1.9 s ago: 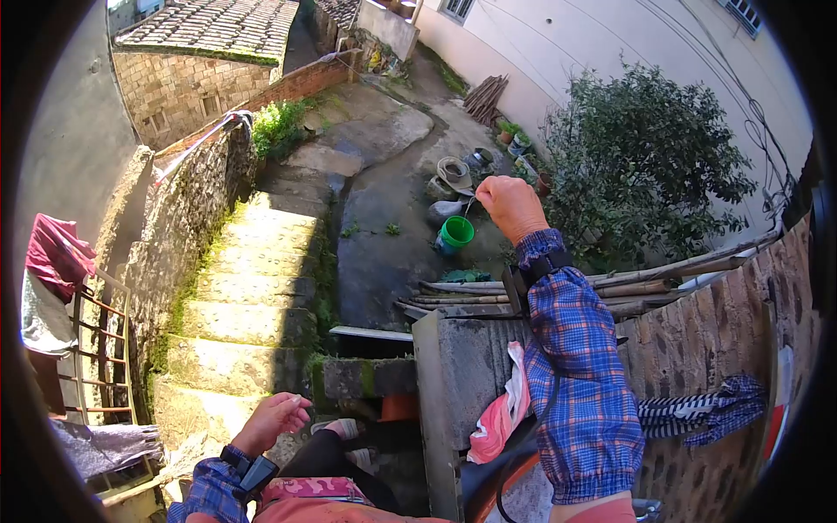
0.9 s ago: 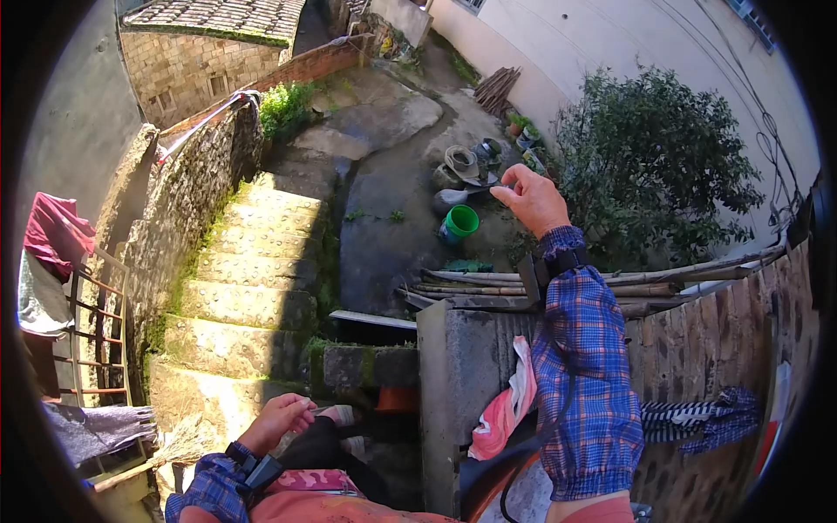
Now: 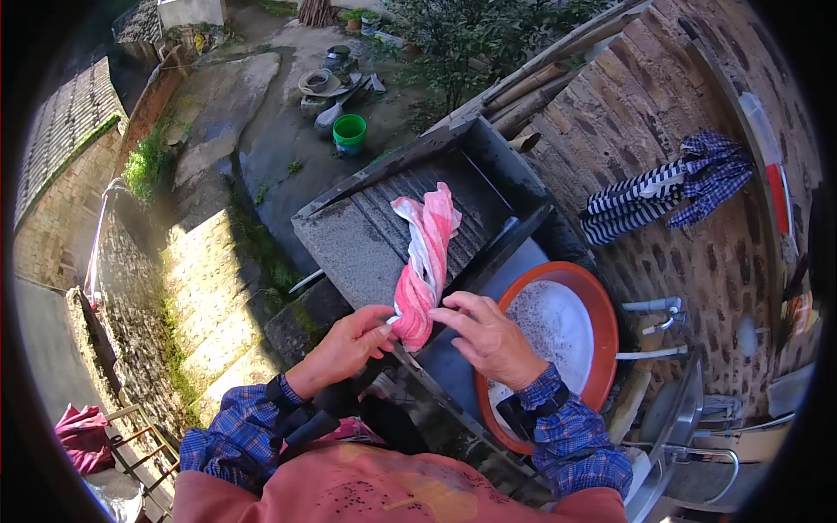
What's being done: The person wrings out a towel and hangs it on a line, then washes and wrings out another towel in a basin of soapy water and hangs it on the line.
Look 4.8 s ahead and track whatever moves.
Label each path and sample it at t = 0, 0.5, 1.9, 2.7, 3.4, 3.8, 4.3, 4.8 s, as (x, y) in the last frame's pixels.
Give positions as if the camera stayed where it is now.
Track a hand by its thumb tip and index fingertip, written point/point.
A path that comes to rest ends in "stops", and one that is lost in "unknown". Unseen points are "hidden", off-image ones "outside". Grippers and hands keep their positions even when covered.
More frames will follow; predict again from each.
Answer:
pink and white striped towel: (424, 268) (486, 287) (564, 333) (501, 412) (640, 407) (627, 378) (592, 358) (609, 363)
left hand: (386, 330)/(395, 317) (408, 239)/(448, 278) (512, 358)/(524, 340) (443, 234)/(477, 273) (629, 471)/(640, 445) (586, 471)/(580, 459) (550, 408)/(551, 404) (567, 398)/(587, 378)
right hand: (464, 335)/(444, 309) (514, 335)/(502, 319) (651, 310)/(675, 292) (562, 499)/(583, 488) (666, 327)/(667, 311) (658, 314)/(664, 303) (624, 318)/(632, 308) (634, 320)/(639, 314)

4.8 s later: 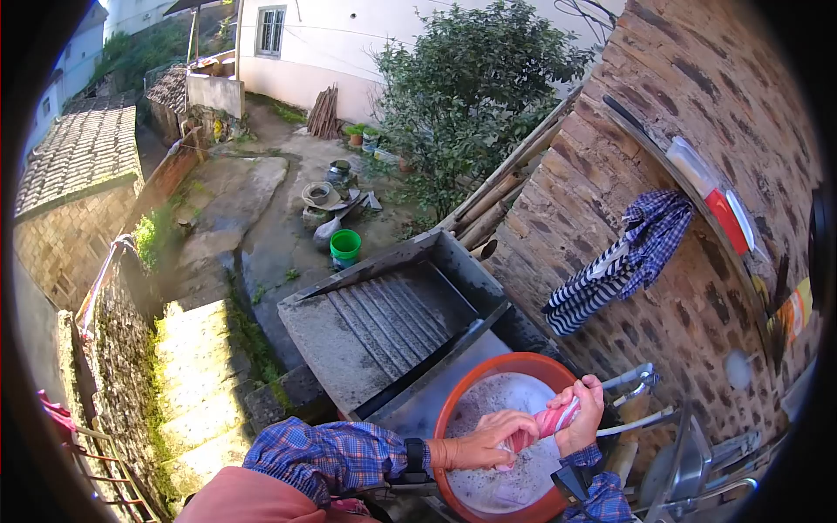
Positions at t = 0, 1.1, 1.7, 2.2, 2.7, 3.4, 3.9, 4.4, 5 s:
pink and white striped towel: (547, 422) (487, 421) (495, 412) (549, 423) (544, 425) (531, 432) (506, 451) (559, 429) (385, 358)
left hand: (512, 461)/(531, 441) (487, 372)/(514, 393) (495, 343)/(503, 351) (562, 386)/(549, 372) (538, 512)/(542, 501) (510, 500)/(513, 495) (493, 505)/(505, 508) (516, 482)/(522, 479) (331, 313)/(339, 316)
right hand: (577, 383)/(583, 378) (429, 499)/(451, 497) (507, 490)/(539, 481) (619, 421)/(613, 425) (569, 375)/(572, 371) (550, 389)/(549, 384) (527, 413)/(527, 408) (591, 395)/(589, 393) (511, 489)/(512, 476)

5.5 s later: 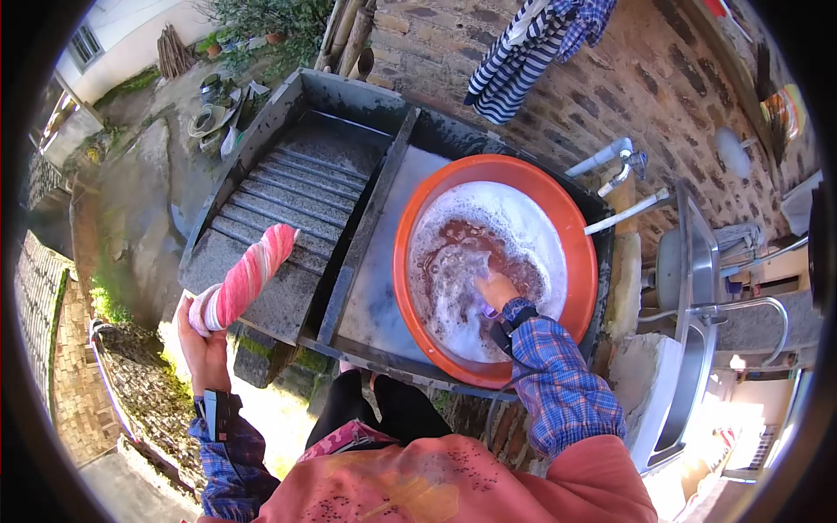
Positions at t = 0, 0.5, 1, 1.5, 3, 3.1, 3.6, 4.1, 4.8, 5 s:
pink and white striped towel: (245, 278) (251, 283) (379, 316) (483, 335) (507, 405) (542, 408) (374, 421) hidden outside outside
purple scrub brush: (488, 310) (482, 288) hidden hidden hidden hidden (497, 323) stops
left hand: (182, 297)/(193, 292) (184, 299)/(193, 297) (256, 285)/(266, 273) (364, 305)/(376, 290) (449, 409)/(496, 362) (428, 417)/(475, 360) (187, 350)/(195, 287) outside outside/(528, 514) outside
right hand: (473, 277)/(483, 263) (477, 297)/(483, 267) (456, 284)/(442, 259) (553, 336)/(573, 304) (603, 398)/(618, 344) (683, 411)/(704, 347) unknown

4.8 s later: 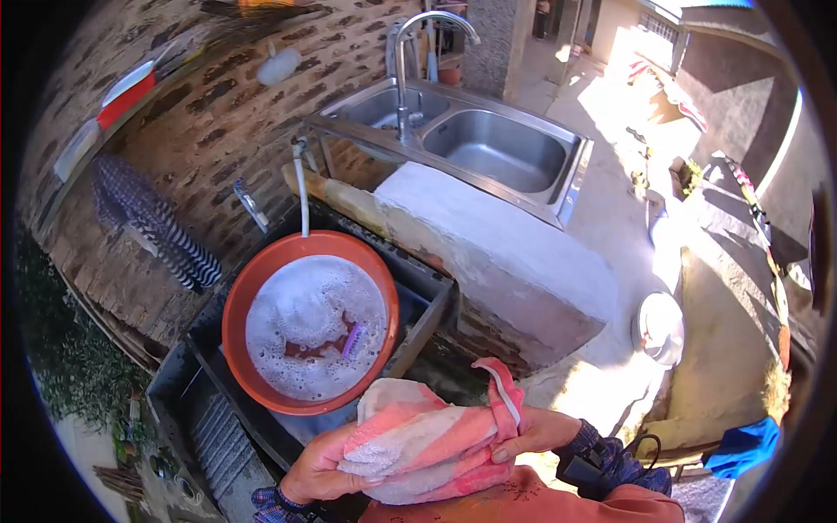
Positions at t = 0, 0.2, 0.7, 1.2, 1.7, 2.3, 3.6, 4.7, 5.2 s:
pink and white striped towel: (429, 442) (450, 455) (613, 412) (690, 347) (716, 245) (702, 188) (562, 16) outside outside
left hand: (376, 484)/(381, 425) (407, 474)/(440, 423) (623, 419)/(621, 423) (717, 344)/(706, 351) (716, 252)/(713, 242) (698, 187)/(693, 186) outside outside outside
right hand: (493, 457)/(472, 443) (516, 470)/(503, 471) (602, 430)/(608, 406) (686, 367)/(686, 363) (720, 264)/(718, 255) (710, 193)/(710, 185) (566, 25)/(553, 27) outside outside

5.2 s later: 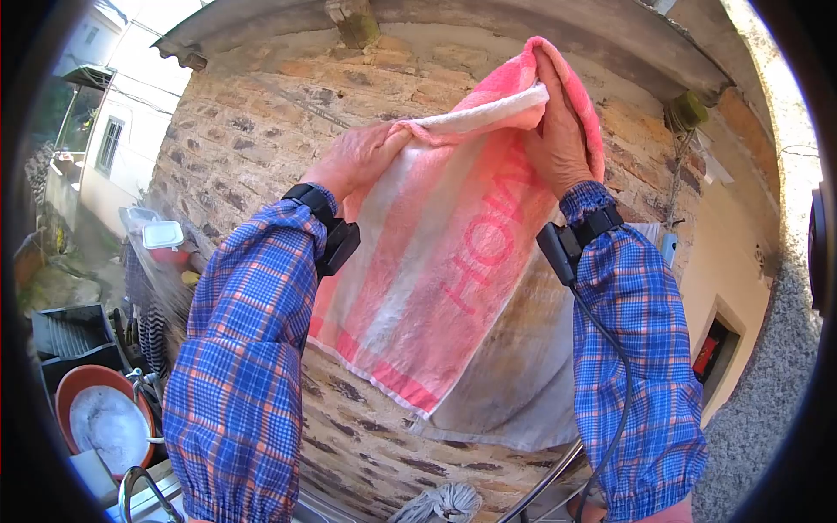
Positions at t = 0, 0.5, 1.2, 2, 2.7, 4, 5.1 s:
pink and white striped towel: (438, 242) (391, 262) (401, 241) (371, 265) (377, 258) (385, 243) (384, 257)
stained grey-white towel: (523, 360) (523, 360) (523, 360) (523, 360) (523, 360) (523, 360) (538, 328)
left hand: (409, 135)/(405, 132) (375, 96)/(352, 96) (341, 98)/(326, 99) (325, 126)/(327, 136) (328, 120)/(325, 119) (322, 119)/(321, 127) (486, 195)/(472, 193)
right hand: (523, 107)/(538, 45) (495, 139)/(507, 152) (516, 137)/(519, 141) (484, 192)/(485, 179) (496, 187)/(493, 190) (510, 191)/(512, 192) (550, 209)/(556, 212)

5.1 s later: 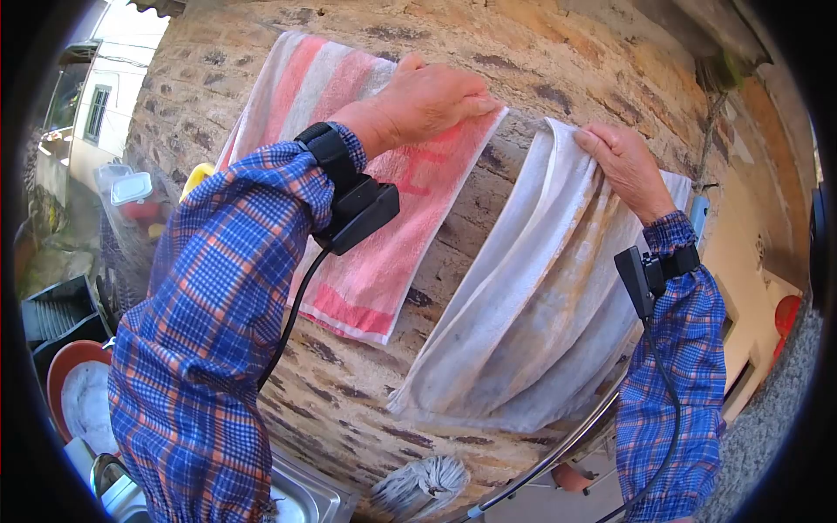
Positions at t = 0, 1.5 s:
pink and white striped towel: (360, 190) (346, 261)
stained grey-white towel: (549, 288) (625, 329)
right hand: (574, 138)/(579, 145) (522, 120)/(524, 93)

